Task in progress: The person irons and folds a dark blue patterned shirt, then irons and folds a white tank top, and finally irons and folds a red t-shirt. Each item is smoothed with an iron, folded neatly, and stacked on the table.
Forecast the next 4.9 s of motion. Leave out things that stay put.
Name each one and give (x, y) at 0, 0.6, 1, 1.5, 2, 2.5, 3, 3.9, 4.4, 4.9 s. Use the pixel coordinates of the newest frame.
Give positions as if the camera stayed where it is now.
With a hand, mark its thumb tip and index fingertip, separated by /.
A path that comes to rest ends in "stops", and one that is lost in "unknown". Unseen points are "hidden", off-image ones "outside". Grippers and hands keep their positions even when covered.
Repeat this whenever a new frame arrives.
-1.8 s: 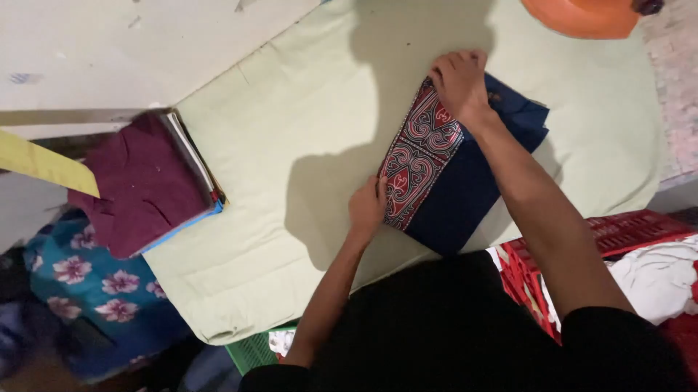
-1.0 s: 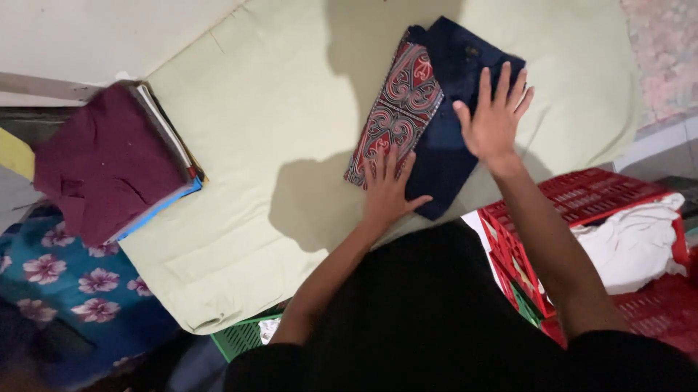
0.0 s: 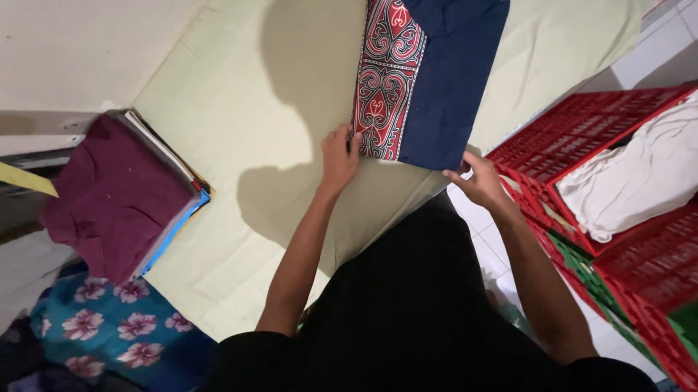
orange steam iron: outside outside outside outside outside outside outside (443, 125) outside outside
left hand: (362, 133)/(355, 128) (360, 138)/(353, 124) (420, 133)/(411, 96) (443, 62)/(418, 30) (482, 18)/outside (399, 120)/(362, 115) (367, 169)/(328, 166) (318, 199)/(297, 184) (396, 116)/(375, 106) outside
right hand: (443, 172)/(458, 167) (449, 167)/(458, 177) (411, 132)/(429, 98) (501, 1)/outside outside outside outside (452, 135)/(434, 114) outside outside

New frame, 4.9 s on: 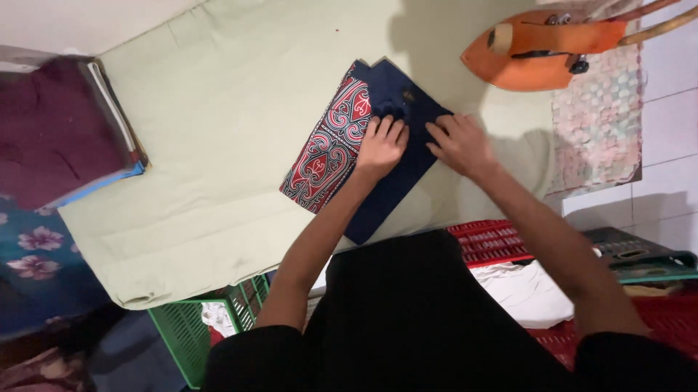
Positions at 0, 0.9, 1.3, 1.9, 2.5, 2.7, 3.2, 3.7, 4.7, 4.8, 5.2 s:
dark blue shirt with red patterned panel: (365, 150) (368, 146) (365, 144) (368, 152) (363, 159) (324, 187) (220, 272) outside (11, 161) stops
left hand: (408, 132)/(409, 127) (418, 125)/(415, 120) (419, 133)/(427, 101) (387, 108)/(375, 70) (303, 184)/(298, 175) (262, 211)/(281, 210) (96, 202)/(138, 185) outside (39, 185)/outside (39, 192)/outside (144, 314)/(123, 311)
right hand: (431, 136)/(430, 125) (439, 118)/(440, 119) (436, 121)/(439, 96) (413, 143)/(435, 106) (304, 243)/(341, 226) (307, 242)/(339, 254) (244, 330)/(254, 317) (47, 138)/(22, 110) (51, 188)/(49, 147) (55, 190)/(50, 148) (124, 321)/(97, 315)

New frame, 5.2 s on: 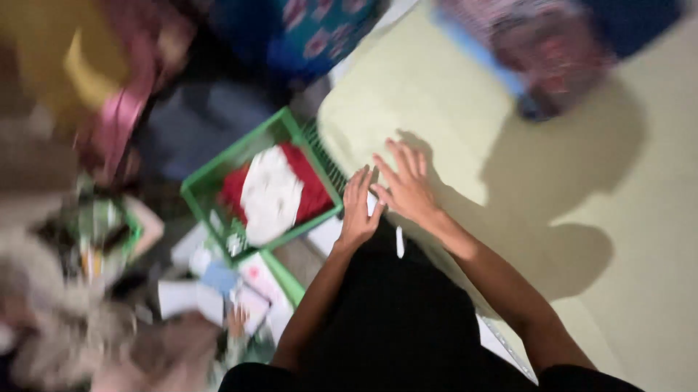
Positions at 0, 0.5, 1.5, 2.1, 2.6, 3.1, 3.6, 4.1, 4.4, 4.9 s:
white tank top: (270, 194) (263, 195) (328, 245) (443, 305) (586, 291) (637, 322) outside outside outside outside
red printed t-shirt: (305, 187) (305, 187) (272, 189) (244, 220) (402, 175) (432, 183) stops
left hand: (385, 200)/(372, 172) (283, 223)/(275, 211) (280, 219)/(267, 205) (241, 205)/(247, 204) (461, 227)/(476, 207) (548, 311)/(556, 295) outside outside outside unknown
right hand: (374, 186)/(375, 158) (305, 243)/(297, 228) (330, 268)/(350, 245) (444, 339)/(472, 312) (642, 368)/(653, 347) (578, 334)/(585, 329) outside outside outside outside

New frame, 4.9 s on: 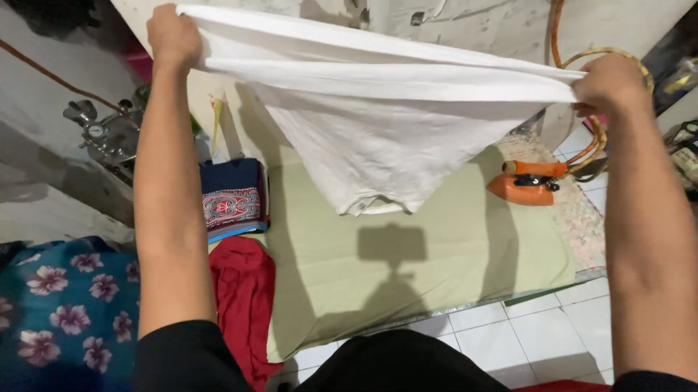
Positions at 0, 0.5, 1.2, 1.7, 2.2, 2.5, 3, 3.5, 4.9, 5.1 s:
white tank top: (382, 114) (410, 111) (413, 138) (439, 117) (441, 85) (429, 85) (403, 237) (403, 243) (390, 226) (411, 166)
left hand: (179, 22)/(189, 26) (251, 22)/(263, 25) (309, 96)/(323, 85) (272, 77)/(278, 78) (268, 15)/(275, 11) (258, 15)/(263, 14) (290, 320)/(294, 318) (342, 235)/(350, 222) (288, 152)/(283, 154) (278, 88)/(278, 95)
right hand: (585, 97)/(572, 92) (578, 87)/(570, 83) (523, 66)/(502, 59) (647, 62)/(620, 44) (689, 19)/(696, 4) (655, 25)/(665, 19) (559, 313)/(537, 292) (482, 249)/(477, 249) (522, 175)/(529, 177) (565, 180)/(576, 170)

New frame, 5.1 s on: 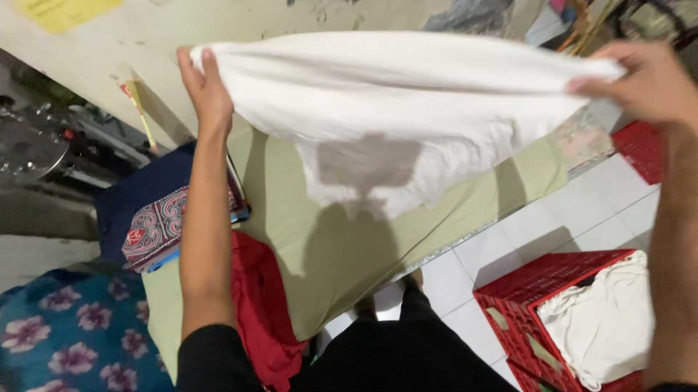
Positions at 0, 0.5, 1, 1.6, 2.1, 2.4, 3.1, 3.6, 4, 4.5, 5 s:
white tank top: (398, 114) (421, 102) (402, 117) (400, 85) (428, 83) (418, 88) (555, 30) (419, 160) (409, 169) (399, 161) (400, 177)
left hand: (203, 51)/(205, 59) outside (226, 11)/(229, 4) outside (258, 20)/(250, 11) (273, 9)/outside outside (300, 108)/(301, 99) (298, 143)/(285, 134) (426, 179)/(419, 173) (292, 300)/(288, 308)
right hand: (571, 91)/(582, 77) (638, 93)/(635, 100) (607, 70)/(614, 50) (548, 52)/(552, 47) (579, 64)/(585, 41) (575, 54)/(572, 40) outside (482, 241)/(479, 236) (404, 277)/(405, 259) (490, 175)/(508, 162) (498, 181)/(510, 178)

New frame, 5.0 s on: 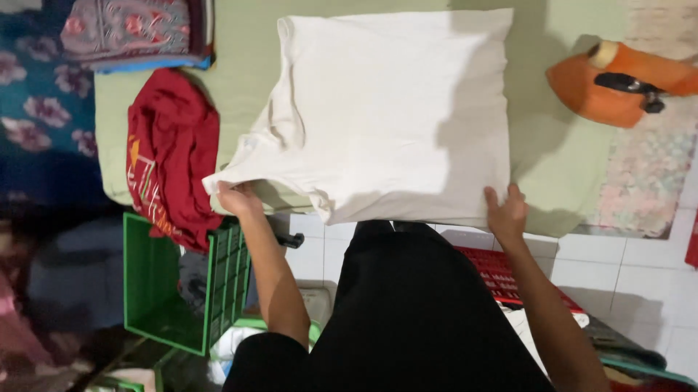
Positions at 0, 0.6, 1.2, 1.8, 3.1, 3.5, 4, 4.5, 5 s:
white tank top: (393, 118) (390, 117) (379, 113) (383, 106) (379, 98) (379, 97) (381, 82) (376, 95) (375, 88)
left hand: (217, 179)/(216, 181) (306, 205)/(299, 184) (203, 96)/(195, 94) (267, 39)/(256, 41) (275, 3)/(267, 1) (268, 4)/outside outside outside outside
right hand: (488, 189)/(505, 193) (493, 194)/(511, 198) (430, 129)/(443, 108) (498, 12)/(509, 24) outside outside outside outside outside

